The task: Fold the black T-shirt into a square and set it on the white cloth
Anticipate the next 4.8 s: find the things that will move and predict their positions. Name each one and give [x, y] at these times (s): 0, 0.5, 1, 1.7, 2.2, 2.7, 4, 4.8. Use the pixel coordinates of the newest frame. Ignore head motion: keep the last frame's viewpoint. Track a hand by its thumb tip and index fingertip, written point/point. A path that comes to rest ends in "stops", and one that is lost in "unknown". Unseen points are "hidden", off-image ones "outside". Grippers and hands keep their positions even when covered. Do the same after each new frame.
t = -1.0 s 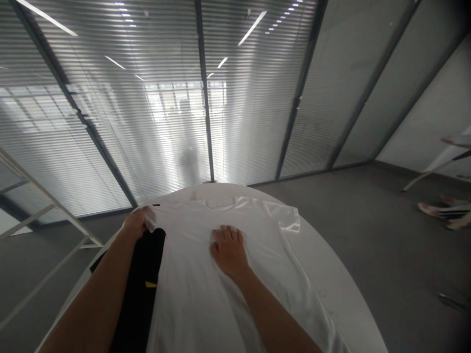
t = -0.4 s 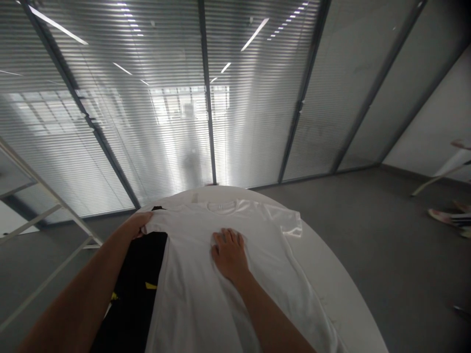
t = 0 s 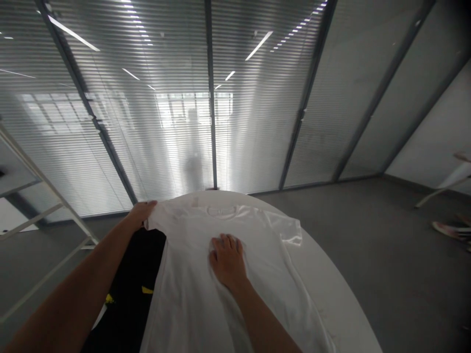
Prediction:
white T-shirt: [227, 279] [231, 282] [230, 281] [232, 286] [234, 295] [232, 296] [234, 291] [234, 291]
left hand: [157, 202]/[155, 208] [183, 195]/[182, 204] [192, 213]/[193, 211] [198, 241]/[194, 223] [193, 256]/[195, 240] stops
right hand: [213, 252]/[213, 240] [213, 253]/[213, 240] [213, 253]/[213, 240] [213, 252]/[213, 241] [213, 254]/[213, 242] [262, 224]/[262, 218] [293, 208]/[292, 206] [276, 232]/[274, 224]

